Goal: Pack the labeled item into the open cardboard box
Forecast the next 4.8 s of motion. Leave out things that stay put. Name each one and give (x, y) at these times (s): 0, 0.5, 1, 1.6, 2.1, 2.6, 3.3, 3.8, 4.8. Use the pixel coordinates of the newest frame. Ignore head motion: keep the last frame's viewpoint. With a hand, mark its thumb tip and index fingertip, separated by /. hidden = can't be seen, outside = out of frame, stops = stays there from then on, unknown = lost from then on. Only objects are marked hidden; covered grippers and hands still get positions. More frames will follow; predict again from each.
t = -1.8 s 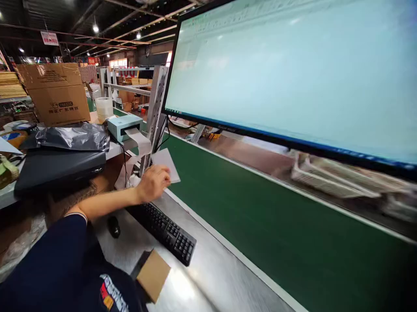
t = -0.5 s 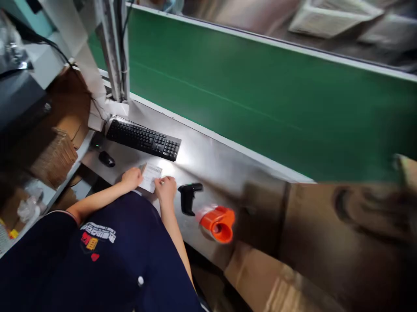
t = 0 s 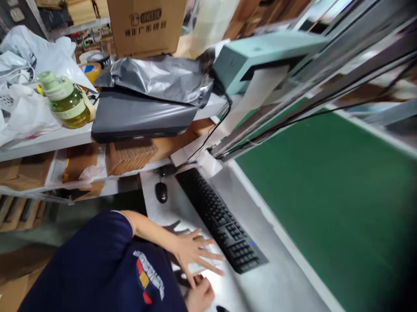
white shipping label: (192, 247) (198, 253) hidden hidden hidden hidden hidden (197, 251) (197, 251)
small brown cardboard box: (195, 254) (195, 256) (188, 249) stops
smartphone: hidden hidden (189, 87) (210, 92) (244, 230) outside (238, 279) (143, 195) (193, 227)
crumpled gray plastic mailer bag: (156, 80) (156, 80) (164, 37) (136, 83) (161, 73) stops
left hand: (189, 274)/(219, 271) (180, 113)/(182, 95) (132, 16)/(130, 41) (159, 42)/(157, 56) (224, 180)/(259, 201) (271, 264)/(283, 288) (241, 287)/(241, 251) (142, 183)/(146, 182) (190, 196)/(212, 222)
right hand: (202, 274)/(194, 260) (225, 249)/(226, 246) (195, 112)/(207, 109) (184, 113)/(233, 83) (215, 240)/(265, 220) outside/(289, 307) (232, 303)/(252, 274) (160, 216)/(162, 204) (187, 266)/(207, 260)

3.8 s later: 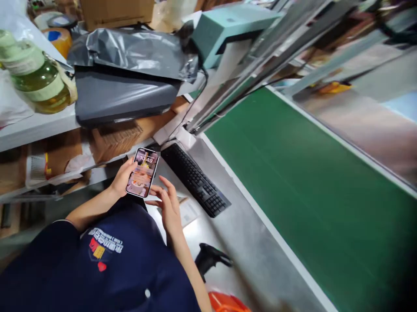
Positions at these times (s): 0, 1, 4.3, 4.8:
small brown cardboard box: (186, 212) (186, 212) (207, 223) (233, 222)
smartphone: (143, 172) (190, 190) hidden hidden
left hand: (140, 162)/(142, 161) (184, 165)/(202, 184) (198, 238)/(222, 235) unknown
right hand: (160, 188)/(159, 178) (187, 223)/(202, 214) unknown

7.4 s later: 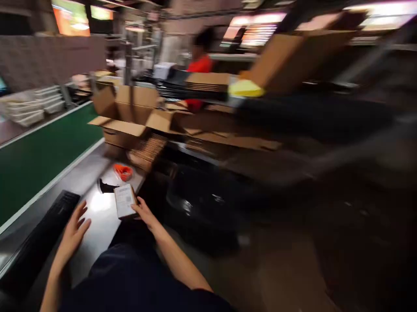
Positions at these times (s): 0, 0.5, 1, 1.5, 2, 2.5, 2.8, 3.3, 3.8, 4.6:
white shipping label: (124, 200) outside hidden hidden hidden hidden hidden hidden hidden hidden
small brown cardboard box: (125, 201) outside hidden hidden hidden hidden hidden hidden hidden hidden
white packet with orange item: hidden hidden hidden hidden hidden (118, 137) (130, 117) (155, 162) (185, 210) (195, 219)
left hand: (92, 220)/(88, 203) (113, 223)/(116, 207) unknown
right hand: (133, 206)/(135, 199) (399, 298)/(350, 268) (187, 132)/(188, 133) (139, 126)/(137, 126) (131, 136)/(129, 132) (119, 137)/(119, 138) (129, 116)/(129, 118) (162, 156)/(161, 160) (193, 208)/(198, 210) (193, 224)/(192, 222)

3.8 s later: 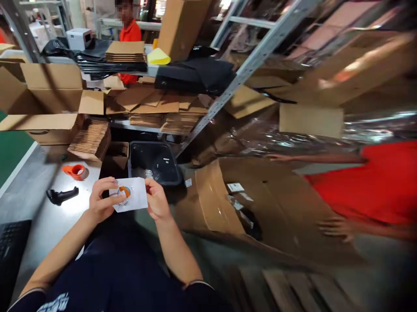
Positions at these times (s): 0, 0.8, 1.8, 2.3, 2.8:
white packet with orange item: (128, 194) (142, 193) (130, 208) (132, 210) (128, 209)
left hand: (119, 193)/(125, 196) (142, 190)/(136, 190) (128, 204)/(124, 203) (129, 206)/(126, 206) unknown
right hand: (134, 190)/(140, 188) (140, 201)/(141, 197) (128, 212)/(129, 213) (128, 216)/(131, 211) (124, 215)/(128, 213)

